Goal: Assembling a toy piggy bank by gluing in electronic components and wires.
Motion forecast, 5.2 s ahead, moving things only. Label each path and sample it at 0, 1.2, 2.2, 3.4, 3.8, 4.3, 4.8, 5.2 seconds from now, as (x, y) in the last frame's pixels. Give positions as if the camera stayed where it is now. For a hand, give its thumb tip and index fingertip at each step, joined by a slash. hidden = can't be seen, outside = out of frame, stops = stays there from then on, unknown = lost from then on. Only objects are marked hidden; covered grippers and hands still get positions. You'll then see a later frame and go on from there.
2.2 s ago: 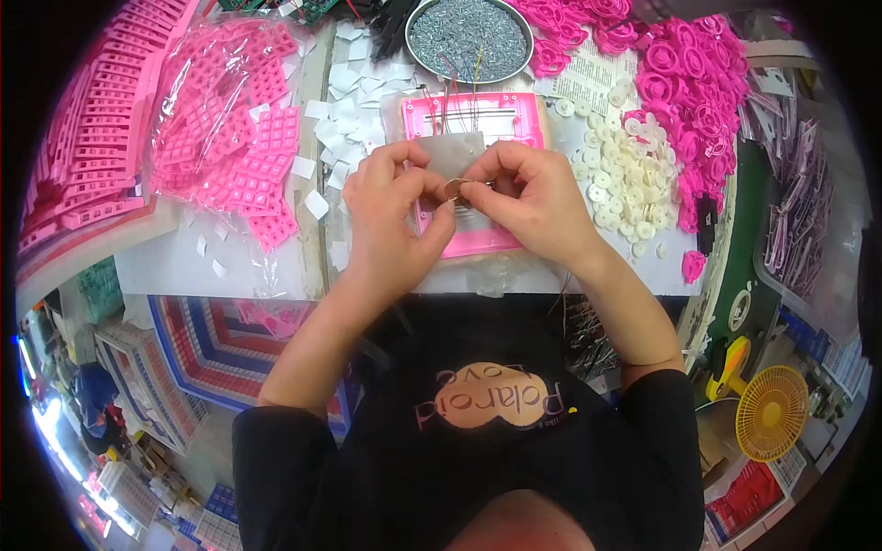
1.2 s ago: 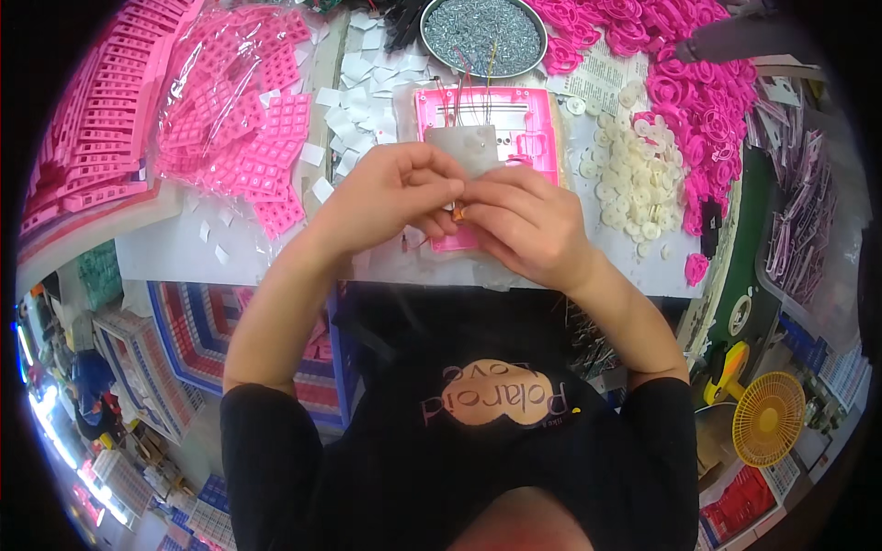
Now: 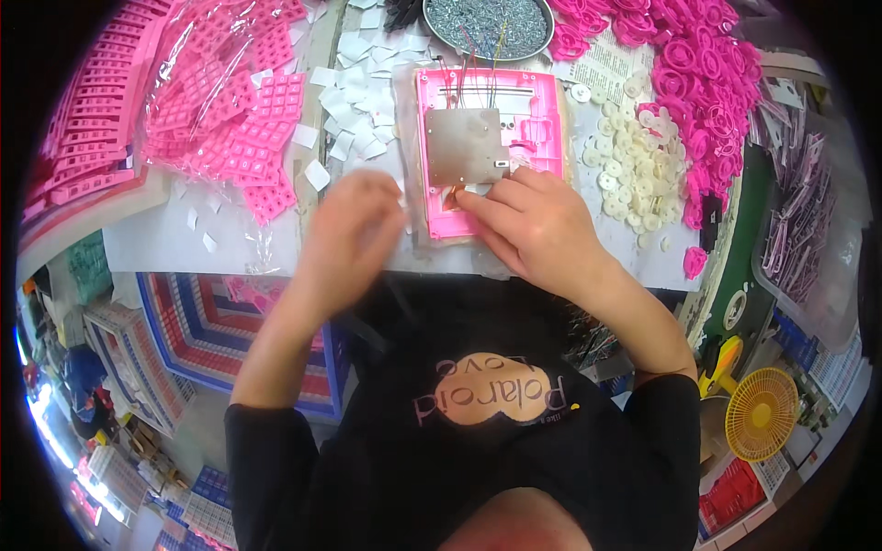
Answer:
left hand: (402, 218)/(391, 216) (491, 194)/(491, 181) (481, 245)/(529, 231) (474, 76)/(470, 66) (486, 91)/(486, 76) (492, 111)/(488, 109) (488, 125)/(486, 117) (480, 106)/(470, 95)
right hand: (482, 227)/(467, 201) (530, 206)/(531, 185) (550, 237)/(543, 212) (479, 160)/(461, 145) (527, 118)/(533, 110) (520, 165)/(524, 158) (524, 164)/(532, 160) (528, 141)/(531, 137)

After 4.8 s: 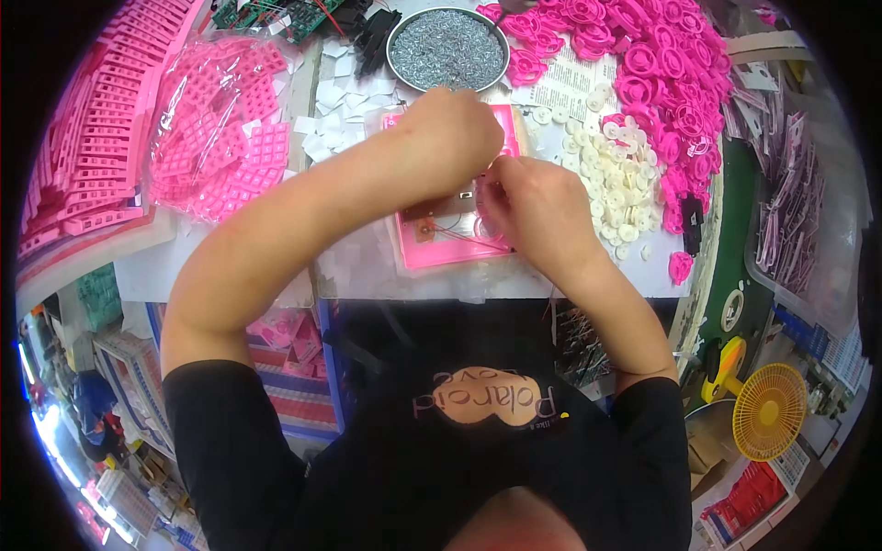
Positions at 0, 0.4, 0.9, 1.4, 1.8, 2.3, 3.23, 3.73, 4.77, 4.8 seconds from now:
left hand: (458, 157)/(456, 149) (448, 140)/(439, 129) (458, 132)/(447, 127) (461, 135)/(456, 127) (458, 136)/(457, 128) (454, 136)/(457, 127) (409, 116)/(401, 107) (427, 145)/(422, 119) (432, 168)/(430, 158) (433, 168)/(430, 159)
right hand: (491, 190)/(499, 186) (493, 168)/(495, 164) (487, 166)/(484, 156) (497, 183)/(479, 168) (498, 174)/(482, 157) (490, 182)/(476, 160) (492, 185)/(479, 168) (446, 154)/(456, 140) outside outside

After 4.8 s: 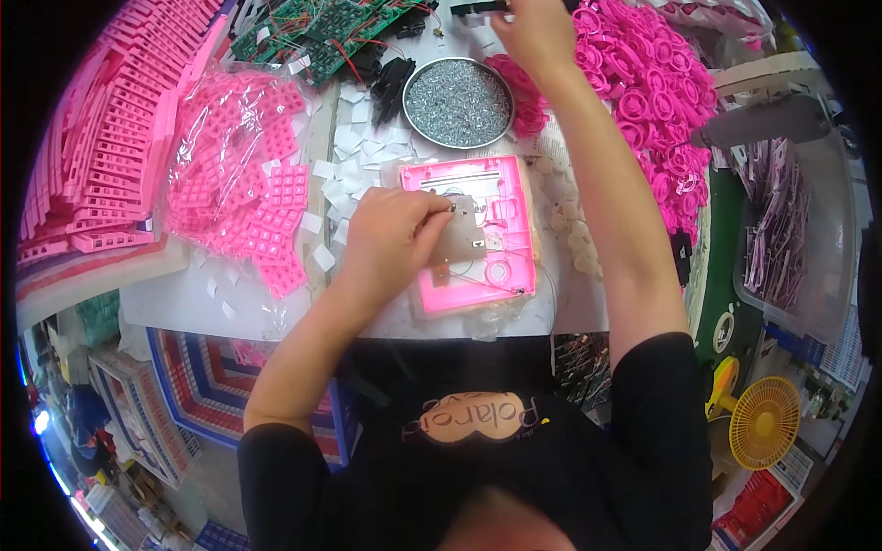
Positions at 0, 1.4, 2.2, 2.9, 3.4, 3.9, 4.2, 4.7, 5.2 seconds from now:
black and gray roller mechanism: (496, 7) (461, 227) (460, 236) (440, 250) (448, 239) (456, 237) (467, 230) stops
gray electric screwdriver: (768, 121) (768, 121) (768, 121) (768, 121) (768, 121) (768, 121) (768, 121) (594, 45) (708, 139)
left hand: (444, 217)/(441, 208) (425, 212)/(429, 203) (427, 224)/(431, 216) (432, 224)/(424, 214) (440, 214)/(432, 213) (443, 150)/(434, 150) (447, 107)/(445, 99) (452, 99)/(442, 95) (479, 158)/(478, 149)
right hand: (500, 16)/(507, 6) (486, 244)/(471, 202) (486, 248)/(458, 214) (470, 251)/(456, 225) (487, 239)/(467, 218) (494, 251)/(470, 210) (644, 118)/(674, 75) outside (631, 139)/(617, 74)

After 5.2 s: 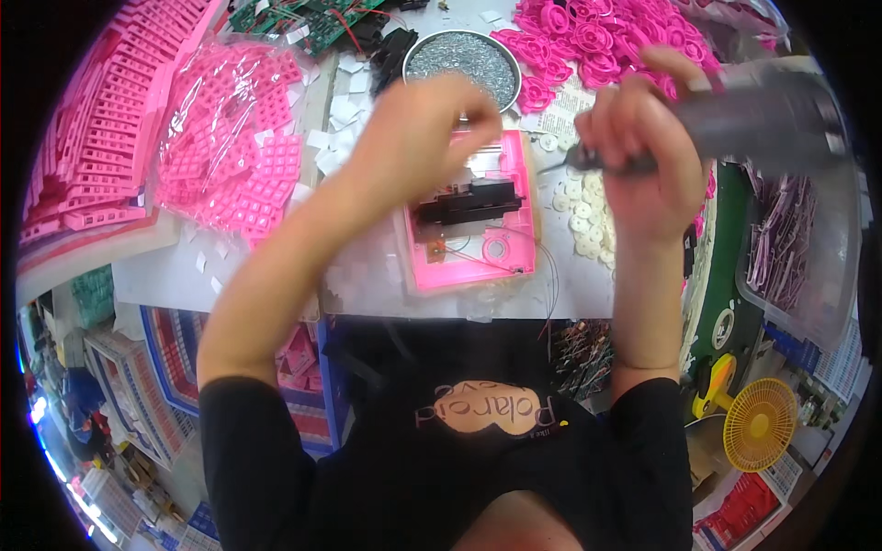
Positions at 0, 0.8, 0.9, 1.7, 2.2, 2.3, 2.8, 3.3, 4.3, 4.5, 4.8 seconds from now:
black and gray roller mechanism: (470, 204) (460, 207) (460, 207) (453, 212) (460, 212) (463, 204) (454, 170) (450, 168) (461, 149) (469, 147) (469, 147)
gray electric screwdriver: (724, 127) (682, 209) (661, 203) (645, 230) (660, 197) (683, 119) (739, 16) stops
left hand: (483, 130)/(482, 121) (446, 231)/(438, 187) (446, 234)/(444, 191) (449, 234)/(448, 193) (453, 233)/(448, 200) (450, 229)/(445, 197) (432, 194)/(409, 155) (424, 182)/(411, 150) (434, 178)/(433, 148) (446, 87)/(436, 80) (462, 89)/(454, 83)
right hand: (648, 113)/(634, 46) (528, 201)/(548, 141) (494, 190)/(513, 134) (456, 216)/(473, 173) (470, 220)/(477, 141) (485, 222)/(485, 88) (490, 155)/(487, 136) (500, 172)/(465, 149) (485, 171)/(463, 134) (502, 150)/(495, 112) (739, 45)/(755, 35)

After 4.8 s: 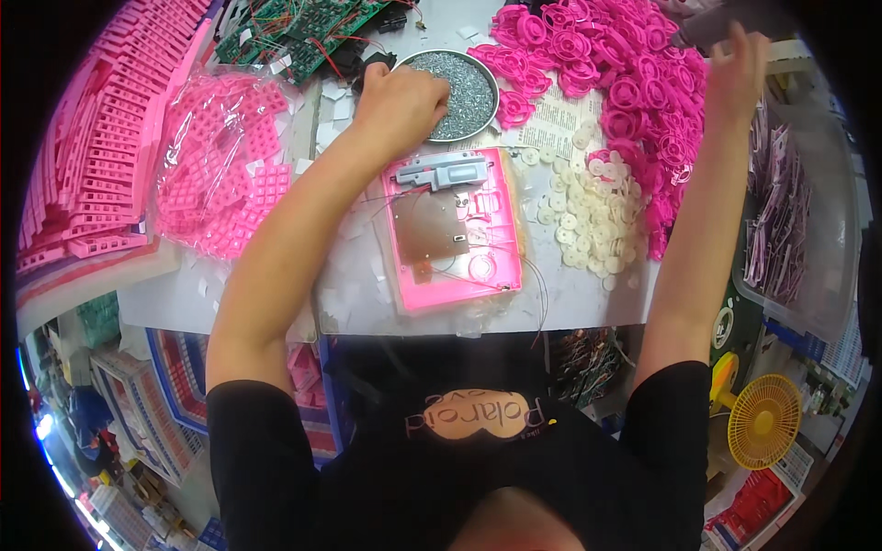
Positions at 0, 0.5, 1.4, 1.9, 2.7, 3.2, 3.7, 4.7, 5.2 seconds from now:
pink plastic panel with circuit board: (453, 229) (453, 229) (453, 229) (453, 229) (257, 399) hidden hidden hidden hidden
black and gray roller mechanism: (441, 172) (441, 172) (441, 172) (462, 169) (247, 366) hidden hidden hidden hidden
gray electric screwdriver: (724, 22) (632, 35) (690, 179) (567, 83) (625, 25) stops
magenta plastic knob: hidden hidden hidden hidden (574, 73) (484, 214) (482, 215) (471, 220) (478, 231)
left hand: (441, 109)/(433, 104) (431, 93)/(422, 96) (466, 206)/(461, 196) (455, 187)/(450, 174) (239, 374)/(240, 350) (415, 281)/(419, 243) (458, 251)/(460, 229) (433, 258)/(435, 249) (462, 297)/(471, 263)
right hand: (714, 37)/(730, 24) (535, 45)/(527, 4) (547, 163)/(569, 101) (460, 107)/(473, 98) (564, 86)/(573, 83) (515, 236)/(512, 223) (488, 248)/(494, 232) (486, 214)/(501, 212) (488, 220)/(497, 217)

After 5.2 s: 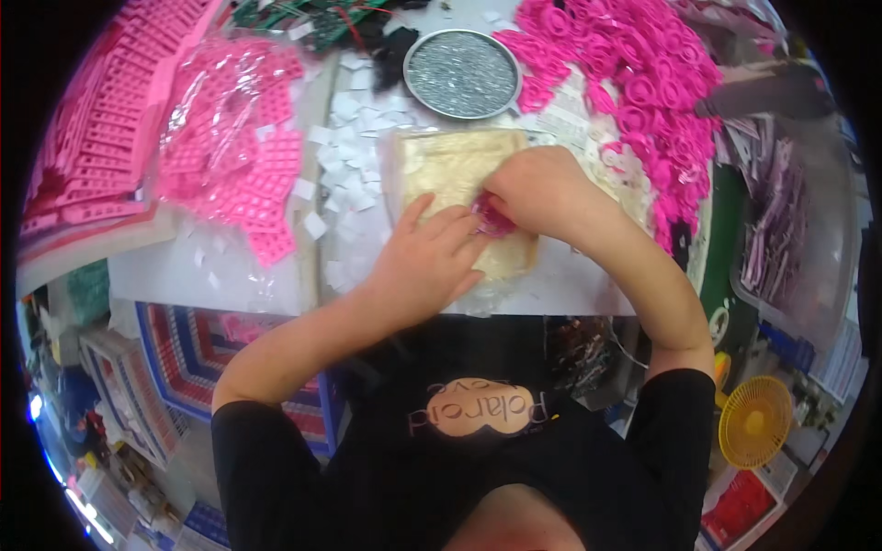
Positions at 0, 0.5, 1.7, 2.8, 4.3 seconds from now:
pink plastic panel with cutouts: hidden hidden (547, 195) (463, 190) (474, 142)
printed cartoon face card: hidden hidden hidden (784, 254) (462, 190)
right hand: (505, 203)/(513, 202) (530, 226)/(534, 205) (573, 211)/(535, 149) (794, 264)/(791, 270) (536, 200)/(523, 147)

